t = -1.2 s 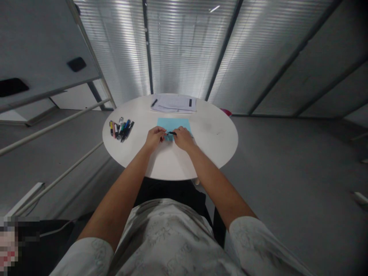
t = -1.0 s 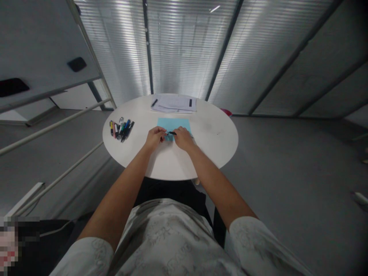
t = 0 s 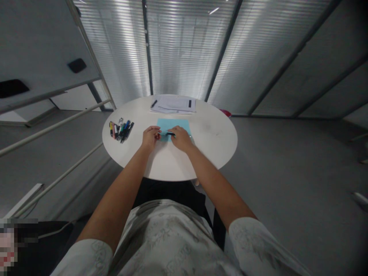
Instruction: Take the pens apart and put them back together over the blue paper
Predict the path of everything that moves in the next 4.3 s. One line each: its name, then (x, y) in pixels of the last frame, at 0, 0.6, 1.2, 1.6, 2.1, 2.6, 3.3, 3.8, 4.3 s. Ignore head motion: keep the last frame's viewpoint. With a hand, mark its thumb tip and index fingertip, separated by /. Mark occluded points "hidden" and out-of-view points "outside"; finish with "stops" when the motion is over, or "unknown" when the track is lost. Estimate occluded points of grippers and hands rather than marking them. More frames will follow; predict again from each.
left hand: (159, 131)/(159, 129) (158, 130)/(158, 128) (164, 134)/(164, 131) (165, 134)/(166, 131) (169, 135)/(168, 133) (168, 133)/(168, 134) (169, 134)/(168, 132) (167, 132)/(166, 132) (165, 130)/(164, 131)

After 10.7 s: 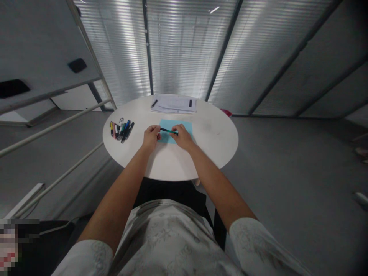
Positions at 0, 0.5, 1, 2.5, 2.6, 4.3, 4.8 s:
teal and black pen: (171, 132) (171, 133) (170, 132) (184, 125) (187, 124) hidden (186, 129)
left hand: (161, 126)/(159, 128) (161, 126)/(158, 128) (161, 125)/(158, 129) (165, 135)/(165, 130) (164, 135)/(165, 131) (163, 135)/(165, 132) (163, 136)/(166, 134)
right hand: (171, 133)/(172, 132) (170, 135)/(171, 133) (171, 132)/(170, 135) (193, 115)/(183, 124) (197, 115)/(186, 123) unknown

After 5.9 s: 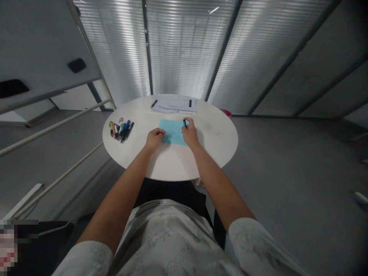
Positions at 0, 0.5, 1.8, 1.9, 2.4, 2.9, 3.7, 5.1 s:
teal and black pen: (185, 125) (185, 125) (202, 126) (204, 128) (206, 131) (208, 134) stops
right hand: (184, 128)/(183, 118) (183, 128)/(182, 119) (200, 132)/(200, 124) (204, 133)/(203, 127) (202, 129)/(201, 127) (179, 136)/(176, 135) stops

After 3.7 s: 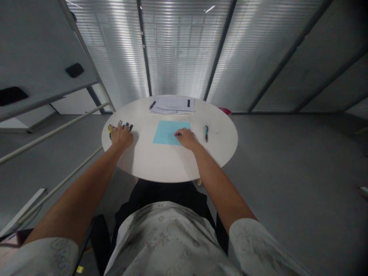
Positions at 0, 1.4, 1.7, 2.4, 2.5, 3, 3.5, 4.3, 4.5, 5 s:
slim black pen with white label: (130, 130) hidden (136, 121) (163, 133) stops
right hand: (178, 136)/(175, 136) (178, 136)/(175, 136) (179, 136)/(175, 135) (172, 125)/(173, 129) (175, 123)/(175, 127) (174, 126)/(174, 127) (178, 121)/(176, 126) (179, 121)/(177, 126) (178, 123)/(178, 127) (178, 126)/(177, 126)

